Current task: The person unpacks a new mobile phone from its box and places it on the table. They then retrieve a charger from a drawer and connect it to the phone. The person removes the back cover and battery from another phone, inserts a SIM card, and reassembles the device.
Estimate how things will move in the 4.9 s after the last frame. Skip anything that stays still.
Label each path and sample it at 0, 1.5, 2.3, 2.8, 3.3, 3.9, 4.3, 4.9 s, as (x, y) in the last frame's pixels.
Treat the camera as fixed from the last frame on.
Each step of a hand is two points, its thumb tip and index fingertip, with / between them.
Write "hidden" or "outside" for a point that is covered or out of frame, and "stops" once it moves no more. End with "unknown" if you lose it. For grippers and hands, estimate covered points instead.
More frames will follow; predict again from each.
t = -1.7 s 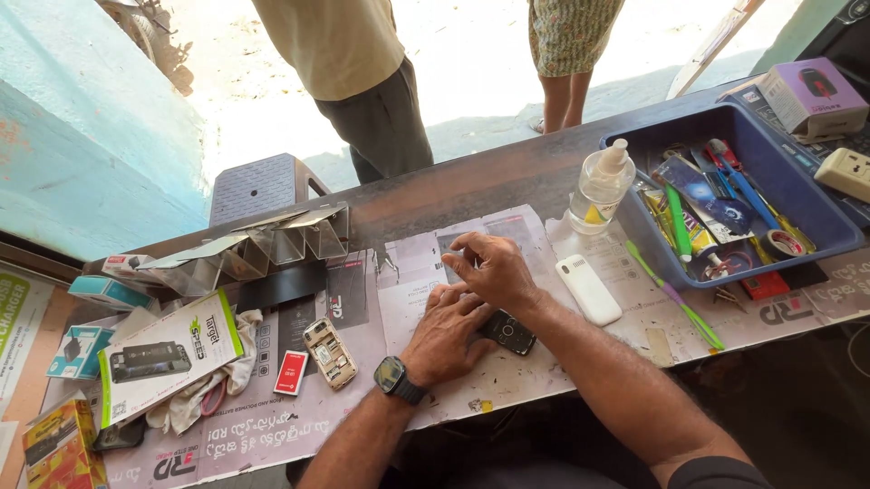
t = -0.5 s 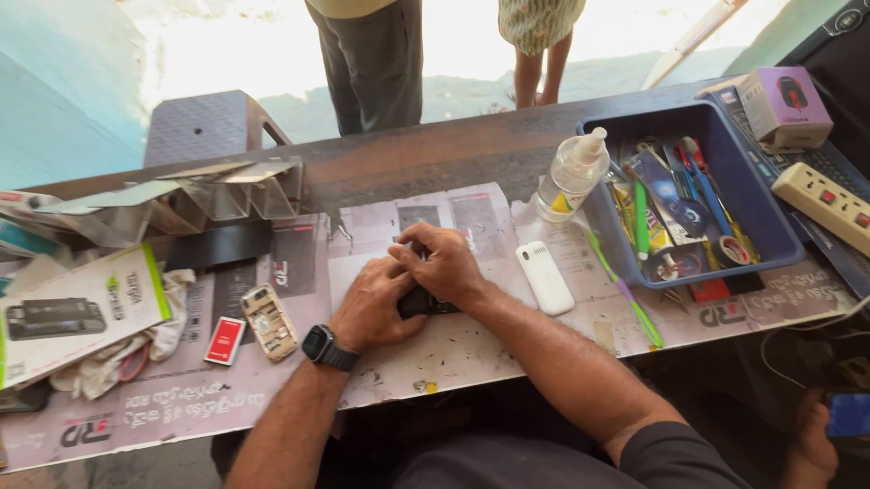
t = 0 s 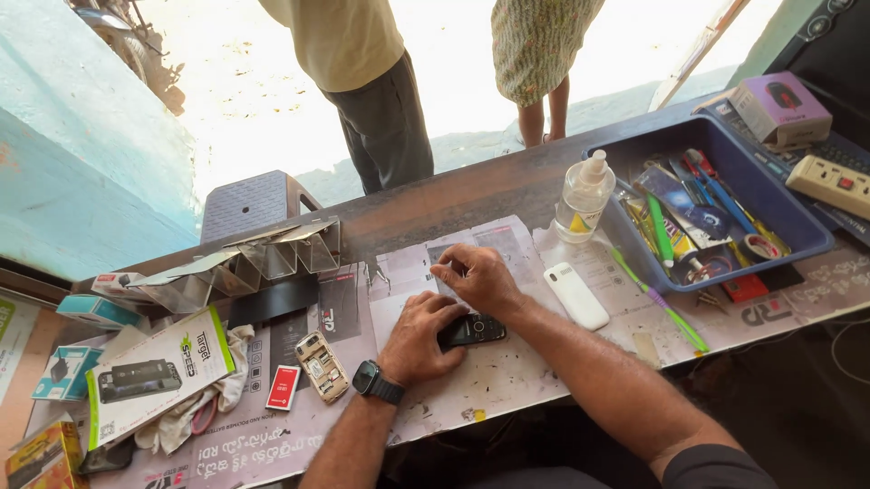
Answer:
black and red keypad phone: (470, 330) (472, 335) (469, 332) (471, 333) (470, 333) (463, 319) (443, 309) (430, 303)
left hand: (457, 352)/(465, 311) (456, 353)/(464, 319) (454, 353)/(464, 318) (456, 351)/(466, 319) (453, 350)/(464, 318) (453, 321)/(455, 297) (421, 284)/(425, 274) (400, 275)/(414, 266)
right hand: (433, 265)/(443, 260) (444, 264)/(448, 262) (444, 265)/(446, 263) (445, 264)/(446, 264) (442, 265)/(444, 261) (444, 264)/(445, 259) (449, 262)/(449, 261) (447, 314)/(438, 309)

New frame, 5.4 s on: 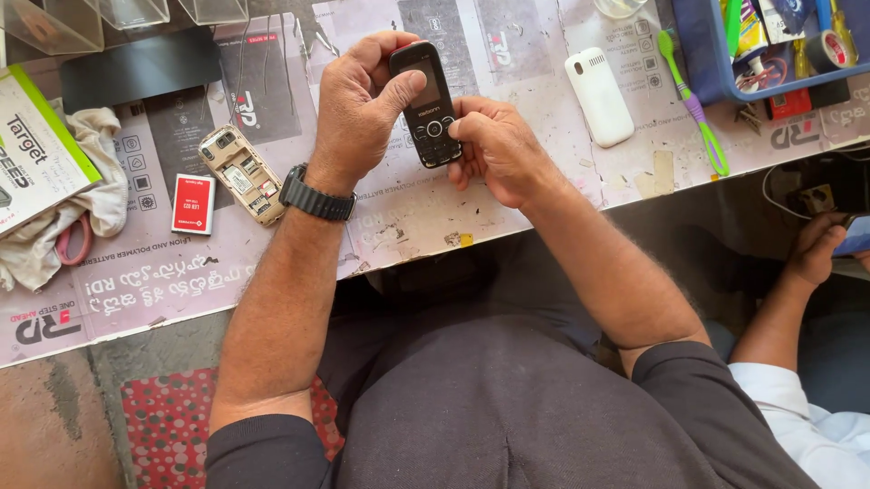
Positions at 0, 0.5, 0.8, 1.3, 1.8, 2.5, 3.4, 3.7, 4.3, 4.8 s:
black and red keypad phone: (426, 105) (434, 103) (434, 102) (434, 111) (480, 120) (495, 164) (485, 178) (483, 172) (522, 134) (471, 95)
black phone back cover: hidden hidden hidden hidden (485, 119) (482, 162) (478, 182) (471, 181) (463, 173) (463, 173)
red phone battery: hidden hidden hidden hidden hidden hidden hidden hidden (516, 125) (474, 109)
left hand: (421, 76)/(419, 44) (405, 68)/(419, 42) (406, 66)/(419, 40) (411, 71)/(420, 43) (421, 115)/(449, 112) (471, 163)/(473, 119) (461, 166)/(455, 139) (462, 156)/(444, 145) (385, 155)/(412, 155) (470, 117)/(468, 81)
right hand: (457, 123)/(435, 123) (461, 128)/(436, 120) (461, 129)/(437, 120) (469, 116)/(434, 105) (477, 155)/(517, 80) (510, 159)/(462, 121) (491, 162)/(452, 136) (489, 157)/(454, 134) (528, 148)/(501, 106) (471, 110)/(479, 71)

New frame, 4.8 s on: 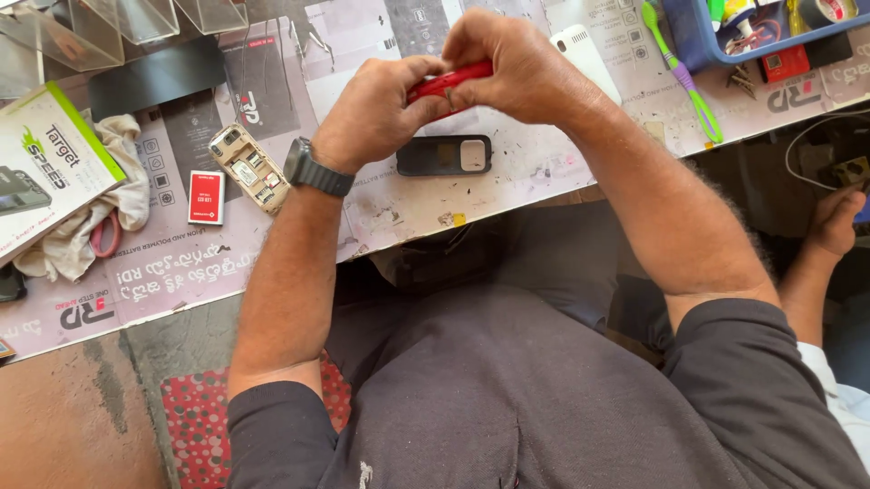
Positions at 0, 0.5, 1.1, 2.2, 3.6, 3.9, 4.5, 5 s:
black and red keypad phone: (449, 84) (410, 52) (383, 80) (423, 67) (421, 65) (405, 59) (416, 81) (419, 85)
black phone back cover: (443, 155) (443, 155) (443, 155) (415, 64) (419, 68) (404, 62) (415, 85) (417, 88)
red phone battery: (449, 96) (405, 82) (455, 88) (497, 83) (497, 83) (497, 83) hidden hidden
left hand: (449, 106)/(445, 72) (387, 39)/(424, 38) (360, 43)/(393, 53) (388, 32)/(443, 50) (425, 58)/(452, 47) (412, 73)/(445, 42) (405, 73)/(457, 72) (391, 42)/(453, 71)
right hand: (449, 99)/(454, 62) (417, 84)/(421, 54) (462, 75)/(464, 58) (436, 57)/outside (446, 38)/(439, 26) (492, 94)/(492, 42) (442, 32)/(422, 29) (459, 19)/(423, 33)

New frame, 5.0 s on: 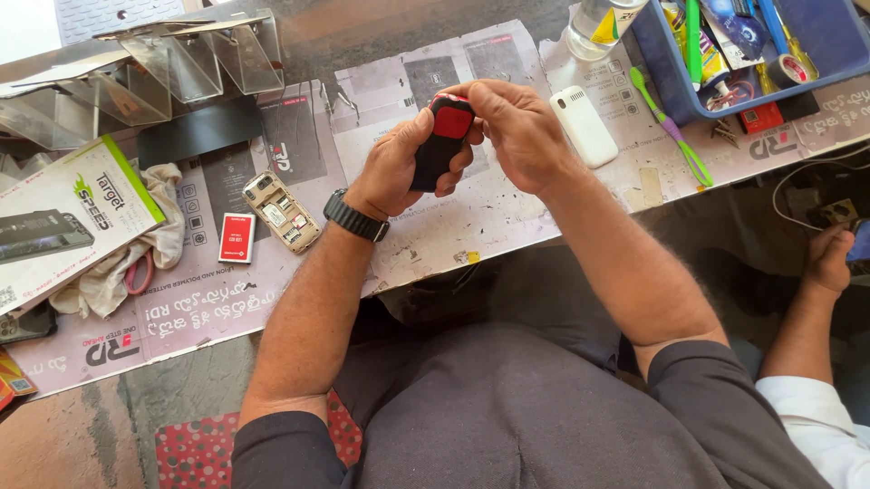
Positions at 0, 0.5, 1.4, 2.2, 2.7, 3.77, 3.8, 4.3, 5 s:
black and red keypad phone: (440, 143) (405, 102) (402, 106) (365, 95) (382, 88) (419, 99) (419, 98) (443, 107) (441, 115)
red phone battery: hidden (504, 140) (473, 112) (437, 81) (437, 81) (427, 106) (425, 109) (442, 117) (437, 122)
left hand: (419, 108)/(470, 131) (406, 90)/(420, 79) (395, 86)/(409, 86) (308, 69)/(363, 64) (341, 73)/(382, 72) (408, 87)/(423, 92) (415, 89)/(425, 92) (449, 113)/(447, 93) (436, 117)/(440, 109)
right hand: (477, 89)/(445, 101) (511, 143)/(503, 116) (498, 111)/(497, 88) (410, 165)/(442, 67) (439, 113)/(446, 60) (437, 90)/(442, 87) (432, 88)/(438, 87) (554, 130)/(572, 126) (766, 73)/(763, 57)

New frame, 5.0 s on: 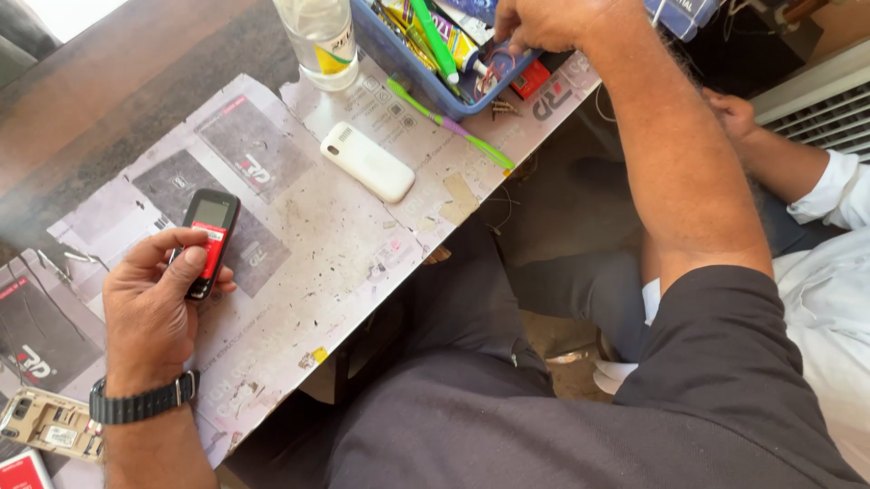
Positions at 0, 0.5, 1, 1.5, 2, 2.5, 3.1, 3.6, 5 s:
black and red keypad phone: (204, 243) (211, 245) (227, 236) (214, 264) (217, 255) (195, 253) (208, 252) (200, 251) (244, 262)
red phone battery: (205, 250) (211, 252) (230, 242) (226, 265) (231, 248) (209, 255) (223, 256) (213, 255) (253, 266)
thin red rubber band: (504, 60) (514, 51) (530, 38) (240, 280) (250, 245) (260, 211) (262, 202) (258, 215) (242, 250)
left hand: (197, 250)/(200, 237) (210, 256)/(211, 237) (231, 254)/(238, 243) (229, 274)/(238, 262) (230, 271)/(234, 260) (198, 269)/(171, 232) (219, 275)/(193, 228) (207, 273)/(181, 233) (233, 285)/(218, 256)
right hand: (511, 51)/(502, 35) (506, 66)/(519, 39) (538, 21)/(534, 12) (241, 271)/(231, 238) (257, 262)/(262, 276) (255, 242)/(254, 161) (246, 245)/(248, 175) (244, 269)/(240, 168) (251, 284)/(246, 249)

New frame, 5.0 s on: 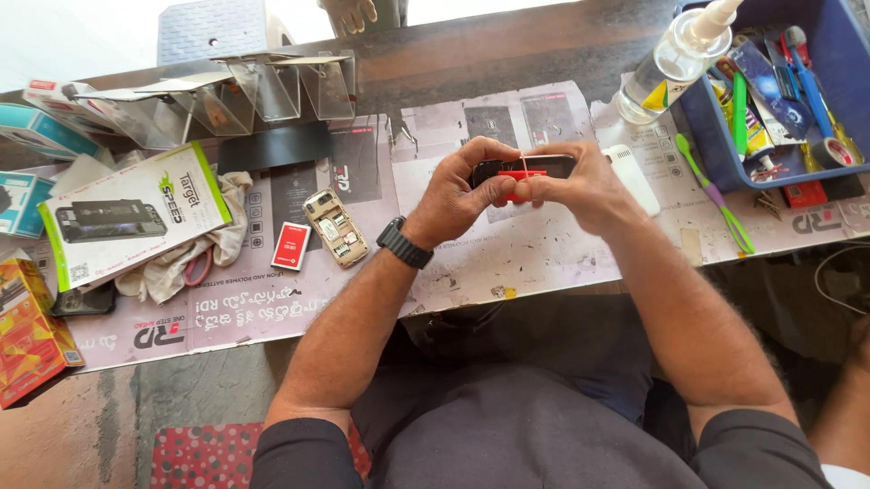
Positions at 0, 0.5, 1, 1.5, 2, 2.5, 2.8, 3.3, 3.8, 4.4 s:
black and red keypad phone: (523, 174) (478, 123) (452, 110) (441, 109) (474, 128) (473, 128) (475, 132) (467, 131) (475, 122) (459, 113)
red phone battery: (519, 183) (478, 131) (450, 117) (442, 114) (481, 136) (472, 124) (476, 128) (467, 131) (472, 125) (458, 115)
thin red rubber band: (523, 167) (483, 171) (478, 163) (472, 155) (484, 131) (490, 127) (494, 125) (476, 135) stops
left hand: (512, 183)/(514, 159) (465, 131)/(462, 107) (435, 119)/(433, 100) (426, 113)/(427, 97) (473, 139)/(470, 116) (446, 116)/(466, 112) (462, 127)/(470, 113) (455, 131)/(461, 111) (471, 136)/(470, 112) (456, 124)/(446, 95)
right hand: (520, 191)/(517, 171) (472, 224)/(490, 191) (446, 180)/(455, 118) (468, 221)/(488, 209) (494, 144)/(496, 107) (493, 135)/(491, 109) (499, 139)/(497, 104) (481, 157)/(486, 144) (498, 139)/(504, 140) (478, 161)/(493, 118)

